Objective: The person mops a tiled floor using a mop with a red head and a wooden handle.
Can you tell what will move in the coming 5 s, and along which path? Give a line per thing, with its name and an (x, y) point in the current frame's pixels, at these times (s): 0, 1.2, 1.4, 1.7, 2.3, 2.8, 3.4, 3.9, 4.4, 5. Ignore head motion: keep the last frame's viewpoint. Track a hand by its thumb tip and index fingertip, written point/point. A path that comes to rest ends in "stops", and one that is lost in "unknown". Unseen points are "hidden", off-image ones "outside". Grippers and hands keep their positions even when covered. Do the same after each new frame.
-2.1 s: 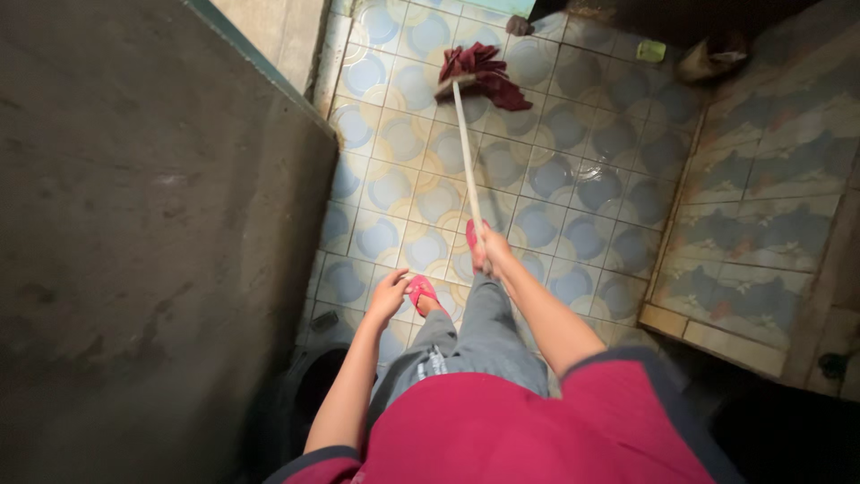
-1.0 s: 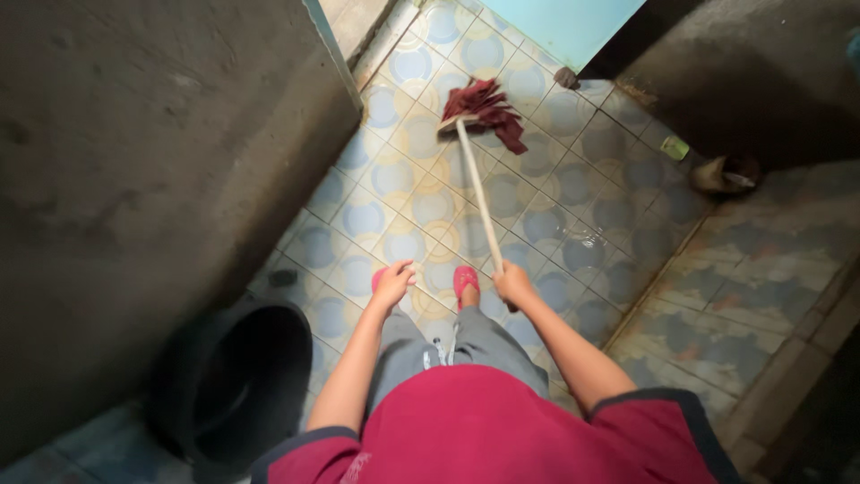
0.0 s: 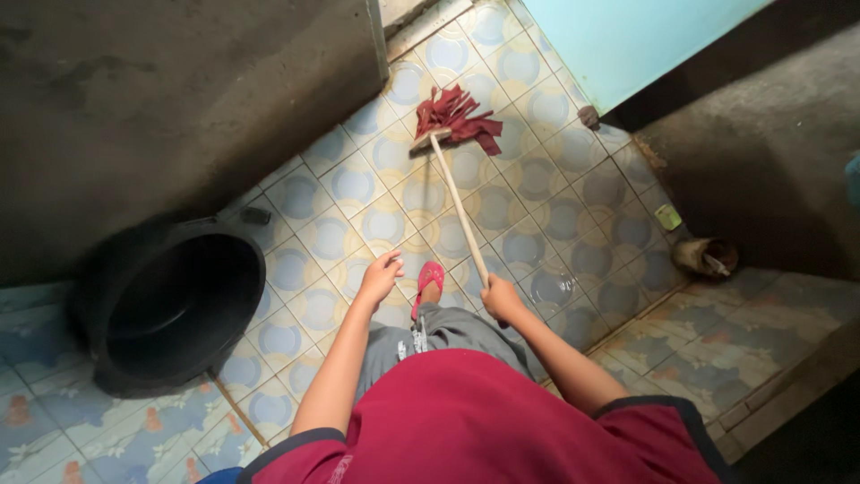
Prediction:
mop with red cloth head and wooden handle: (450, 181) (470, 138) (466, 129) (475, 154) (497, 150) (536, 200) (581, 176) (582, 169) (552, 244) (617, 243)
left hand: (400, 263)/(400, 253) (394, 274)/(395, 264) (393, 272)/(394, 263) (395, 269)/(396, 259) (385, 265)/(387, 256) (384, 263)/(388, 254) (411, 250)/(414, 242) (418, 232)/(421, 225) (424, 254)/(426, 249) (459, 258)/(460, 253)
right hand: (482, 287)/(487, 281) (483, 215)/(482, 219) (474, 206)/(473, 206) (471, 261)/(479, 265) (476, 204)/(483, 213) (494, 250)/(500, 262) (534, 214)/(538, 221) (529, 211)/(530, 220) (489, 291)/(489, 303) (566, 263)/(564, 271)

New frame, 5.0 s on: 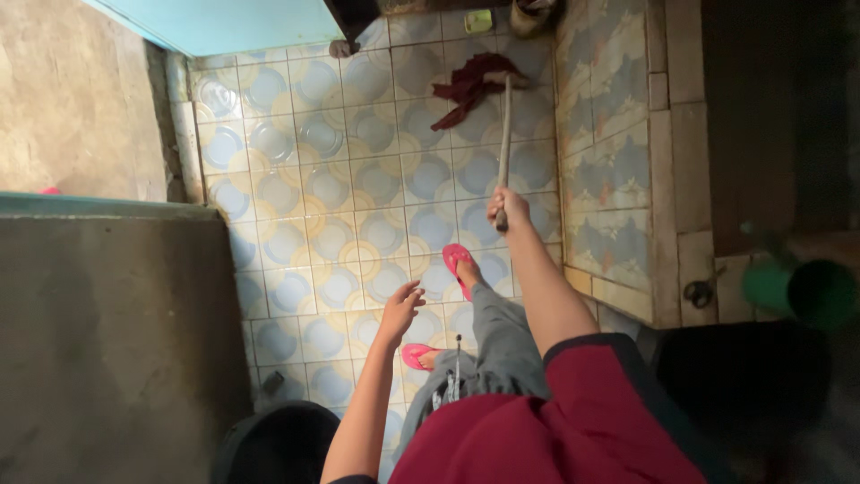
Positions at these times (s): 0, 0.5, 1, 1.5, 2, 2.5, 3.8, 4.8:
mop with red cloth head and wooden handle: (507, 121) (508, 114) (489, 175) (482, 179) (441, 202) (449, 216) (404, 197) (359, 151)
left hand: (418, 292)/(419, 281) (418, 296)/(419, 286) (432, 304)/(436, 293) (396, 335)/(397, 323) (402, 351)/(402, 338) (442, 371)/(439, 357) (464, 320)/(459, 311) (459, 279)/(456, 274)
right hand: (495, 184)/(501, 193) (514, 187)/(518, 186) (516, 283)/(513, 292) (505, 265)/(505, 279) (480, 294)/(482, 288) (511, 300)/(512, 293) (495, 259)/(489, 243) (433, 173)/(438, 168)

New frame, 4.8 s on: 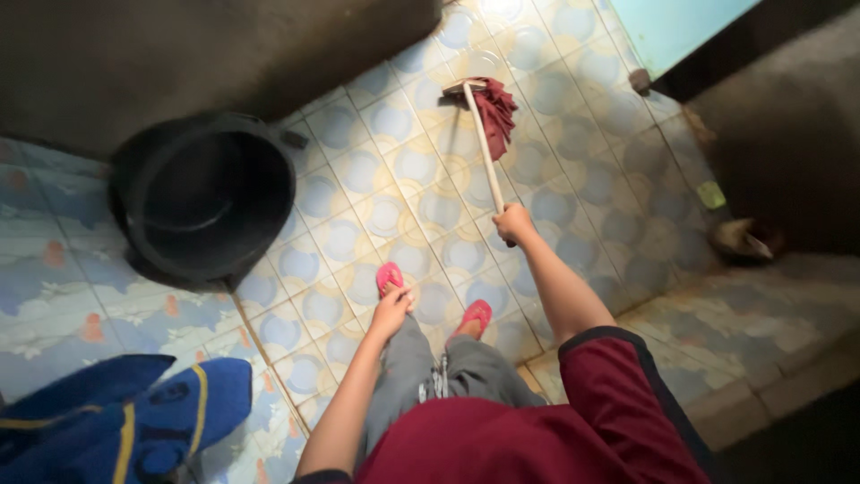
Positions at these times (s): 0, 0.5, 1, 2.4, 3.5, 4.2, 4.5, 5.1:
mop with red cloth head and wooden handle: (482, 137) (497, 113) (435, 208) (394, 157) (457, 274) (584, 240) (586, 220) (518, 246)
left hand: (413, 293)/(413, 285) (415, 300)/(416, 293) (435, 289)/(436, 279) (387, 253)/(392, 246) (343, 273)/(354, 268) (401, 256)/(404, 251) (405, 260)/(409, 255) (372, 251)/(379, 245)
right hand: (494, 217)/(499, 219) (496, 207)/(506, 201) (499, 333)/(502, 322) (428, 234)/(427, 234) (415, 333)/(416, 343) (534, 280)/(530, 293) (547, 255)/(544, 266) (479, 288)/(471, 284)

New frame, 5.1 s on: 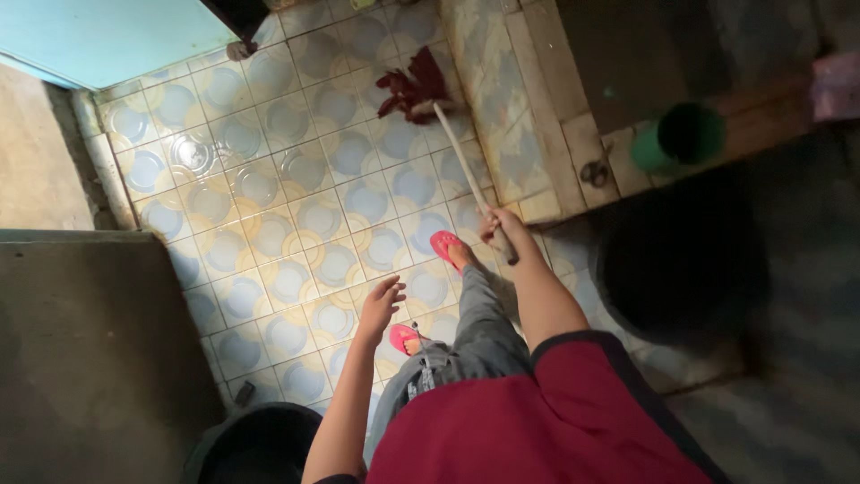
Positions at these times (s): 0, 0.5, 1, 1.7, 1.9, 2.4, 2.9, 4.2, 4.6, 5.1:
mop with red cloth head and wooden handle: (456, 145) (469, 210) (447, 152) (423, 112) (425, 154) (431, 251) (364, 213) (359, 249) (341, 267) (301, 180)
left hand: (395, 288)/(398, 278) (424, 309)/(428, 297) (404, 295)/(407, 286) (397, 304)/(398, 293) (393, 319)/(394, 308) (399, 364)/(402, 350) (356, 379)/(355, 365) (359, 375)/(359, 360) (341, 392)/(342, 378) (327, 381)/(328, 371)
right hand: (480, 202)/(474, 207) (488, 289)/(486, 296) (472, 230)/(470, 237) (452, 184)/(452, 197) (457, 226)/(457, 236) (468, 341)/(469, 345) (408, 286)/(409, 296) (402, 318)/(402, 330) (383, 334)/(385, 342) (340, 242)/(345, 253)

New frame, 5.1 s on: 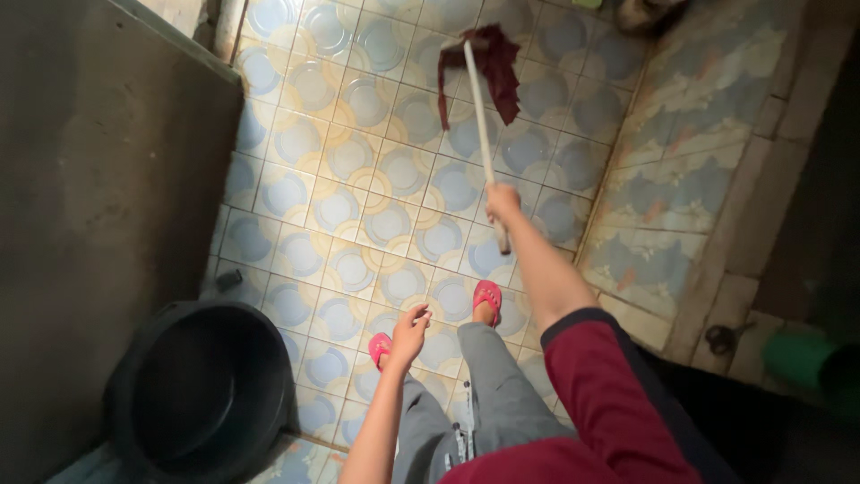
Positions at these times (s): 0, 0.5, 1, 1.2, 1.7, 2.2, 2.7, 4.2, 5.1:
mop with red cloth head and wooden handle: (478, 104) (478, 101) (557, 161) (605, 183) (667, 172) (657, 46) (648, 49) (721, 101) (746, 276)
left hand: (428, 315)/(426, 306) (426, 313)/(426, 303) (438, 305)/(443, 293) (472, 292)/(475, 279) (550, 271)/(550, 263) (536, 215)/(535, 207) (538, 201)/(536, 194) (563, 173)/(560, 170) (614, 257)/(613, 251)
right hand: (487, 183)/(485, 196) (487, 185)/(485, 199) (535, 241)/(530, 256) (577, 261)/(570, 277) (640, 255)/(632, 262) (629, 126)/(622, 141) (624, 131)/(620, 145) (661, 169)/(660, 179) (691, 315)/(684, 312)

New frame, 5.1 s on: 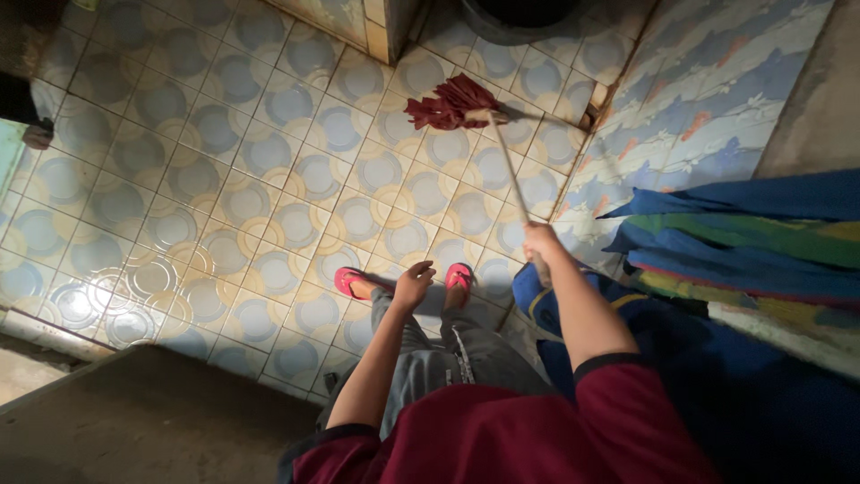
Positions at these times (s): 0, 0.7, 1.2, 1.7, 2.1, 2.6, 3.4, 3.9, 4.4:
mop with red cloth head and wooden handle: (507, 157) (366, 191) (281, 258) (358, 202) (476, 175) (434, 210) (288, 387) (174, 424) (201, 346)
left hand: (433, 270)/(432, 260) (381, 282)/(379, 273) (347, 304)/(347, 296) (391, 279)/(392, 269) (438, 275)/(437, 265) (439, 294)/(436, 284) (373, 413)/(369, 402) outside (284, 478)/(284, 464)
right hand: (521, 221)/(516, 223) (410, 261)/(412, 250) (364, 303)/(366, 300) (427, 273)/(430, 273) (506, 243)/(509, 245) (484, 282)/(483, 278) (387, 405)/(382, 398) (258, 434)/(259, 433) (278, 366)/(279, 365)

